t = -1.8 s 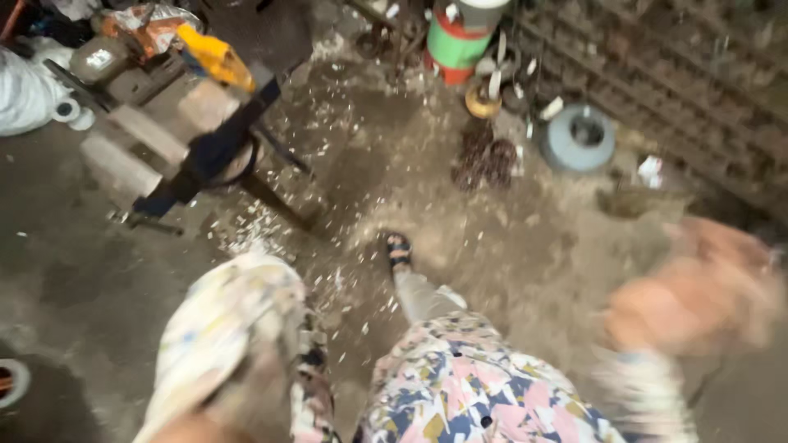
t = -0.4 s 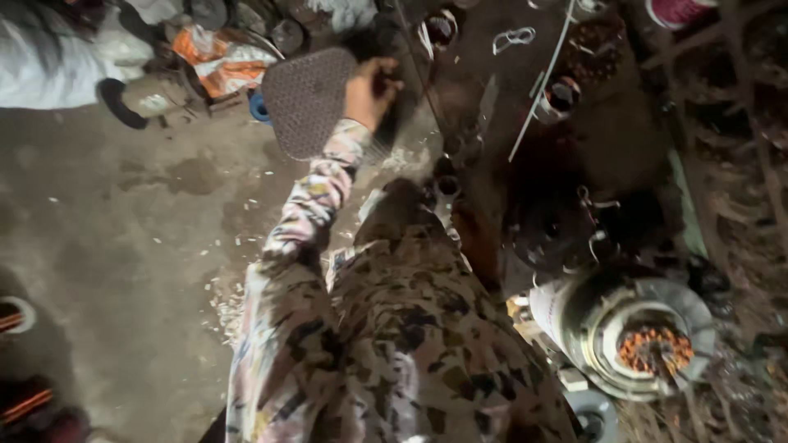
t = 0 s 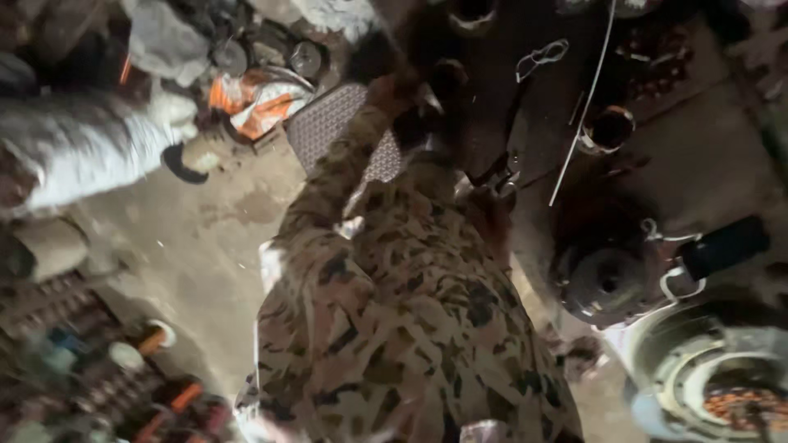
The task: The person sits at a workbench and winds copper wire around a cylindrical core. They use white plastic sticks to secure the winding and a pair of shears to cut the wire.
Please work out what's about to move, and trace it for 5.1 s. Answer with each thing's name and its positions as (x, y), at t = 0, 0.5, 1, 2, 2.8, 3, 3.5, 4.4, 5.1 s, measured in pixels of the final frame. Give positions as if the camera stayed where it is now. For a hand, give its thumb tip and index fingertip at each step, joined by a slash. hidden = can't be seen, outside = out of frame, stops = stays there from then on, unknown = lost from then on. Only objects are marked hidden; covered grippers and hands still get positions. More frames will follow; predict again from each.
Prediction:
bunch of white-sleeved lead wires: hidden (438, 111) (435, 133) (437, 140) (430, 136) (430, 135) (431, 135) (432, 133) (423, 121)
left hand: (458, 86)/(453, 50) (421, 93)/(431, 80) (419, 131)/(423, 128) (420, 120)/(426, 112) (414, 117)/(419, 108) (413, 117)/(417, 109) (411, 114)/(417, 110) (409, 103)/(413, 97) (412, 107)/(416, 100)
right hand: (439, 107)/(446, 85) (494, 108)/(498, 107) (409, 201)/(410, 202) (436, 161)/(448, 162) (430, 154)/(437, 154) (432, 156)/(439, 152) (436, 153)/(440, 153) (436, 152)/(442, 154) (411, 121)/(417, 116)

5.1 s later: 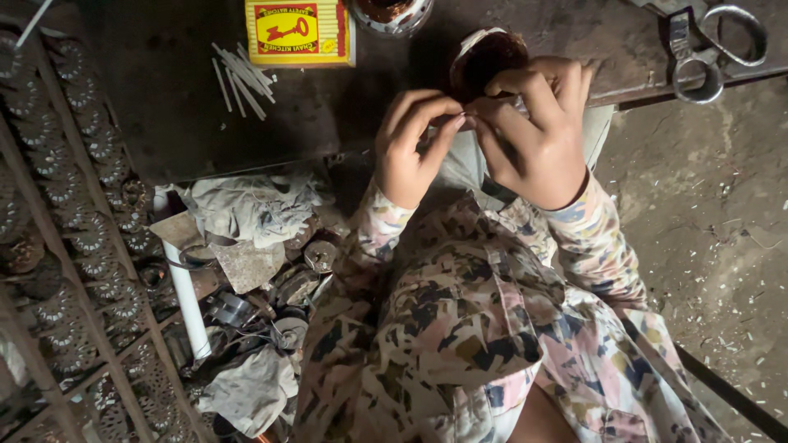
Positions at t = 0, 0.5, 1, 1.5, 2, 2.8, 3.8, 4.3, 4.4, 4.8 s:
bunch of white-sleeved lead wires: (483, 110) hidden hidden hidden hidden (498, 106) (488, 105) (485, 112) (485, 112) (478, 113)
right hand: (479, 126)/(481, 110) (479, 130)/(489, 93) (490, 131)/(499, 118) (489, 127)/(487, 108) (491, 133)/(501, 110) (528, 122)/(539, 104) (485, 124)/(489, 105) (478, 123)/(483, 109) stops

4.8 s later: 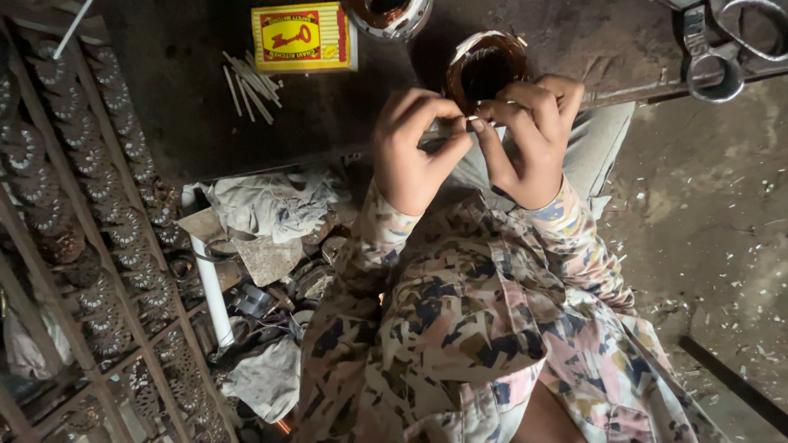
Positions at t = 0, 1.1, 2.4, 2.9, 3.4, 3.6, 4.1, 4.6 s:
bunch of white-sleeved lead wires: (483, 113) (478, 116) (509, 106) (508, 105) (506, 106) (505, 106) (507, 103) (508, 99)
left hand: (462, 127)/(453, 117) (462, 122)/(459, 112) (472, 118)/(469, 107) (470, 117)/(471, 102) (465, 116)/(467, 100) (456, 121)/(464, 103) (468, 114)/(468, 99) (472, 115)/(473, 97)
right hand: (478, 121)/(486, 108) (481, 119)/(484, 104) (554, 112)/(562, 97) (544, 104)/(548, 97) (545, 107)/(549, 97) (543, 104)/(547, 99) stops

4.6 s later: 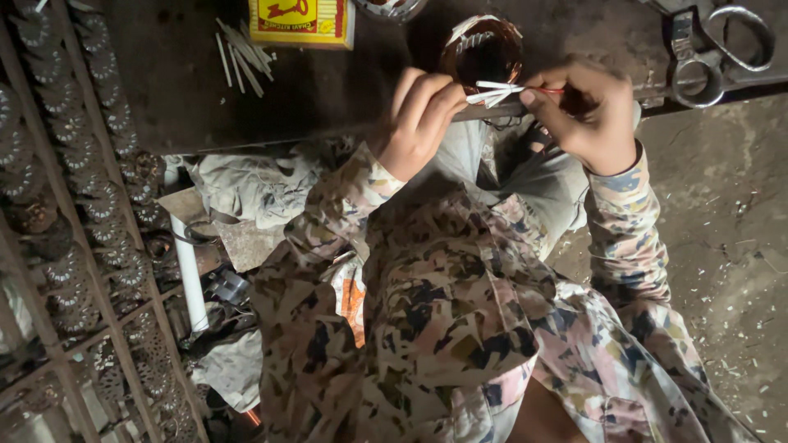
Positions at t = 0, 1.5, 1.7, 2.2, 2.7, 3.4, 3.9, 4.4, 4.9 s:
left hand: (460, 105)/(461, 86) (469, 115)/(479, 96) (467, 110)/(472, 93) (473, 114)/(475, 97) (458, 111)/(458, 100) (462, 129)/(468, 112) (452, 124)/(461, 111) (451, 127)/(459, 109) (455, 119)/(456, 104)
right hand: (530, 96)/(534, 90) (522, 104)/(537, 79) (528, 103)/(540, 81) (537, 103)/(550, 70) (541, 122)/(551, 104) (526, 116)/(536, 97) (527, 108)/(536, 99) stops

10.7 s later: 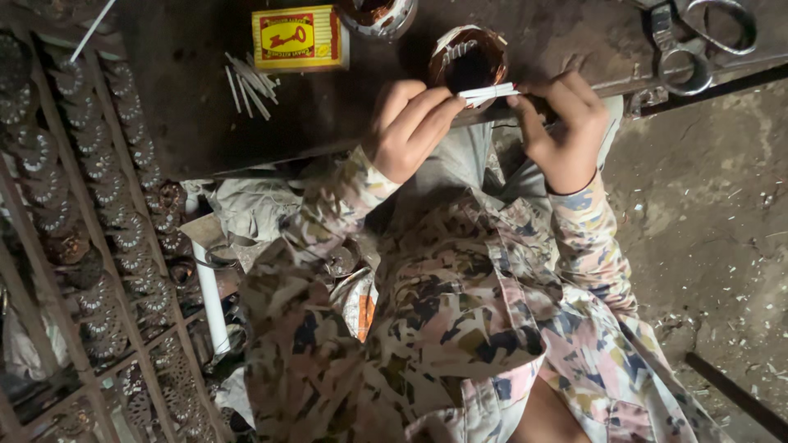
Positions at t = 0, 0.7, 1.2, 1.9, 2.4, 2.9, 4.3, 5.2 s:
bunch of white-sleeved lead wires: (488, 92) (485, 92) (487, 91) (486, 100) (493, 100) (494, 101) (466, 108) (464, 105)
left hand: (448, 114)/(456, 94) (441, 108)/(445, 93) (449, 109)/(450, 95) (462, 115)/(462, 102) (461, 119)/(458, 106) (460, 119)/(460, 109) (448, 125)/(451, 111) (452, 123)/(449, 110)
right hand: (517, 99)/(526, 92) (522, 96)/(527, 94) (506, 115)/(517, 100) (484, 120)/(480, 109) (484, 129)/(485, 112) (517, 113)/(534, 102) (477, 116)/(480, 107) (479, 111)/(481, 101)

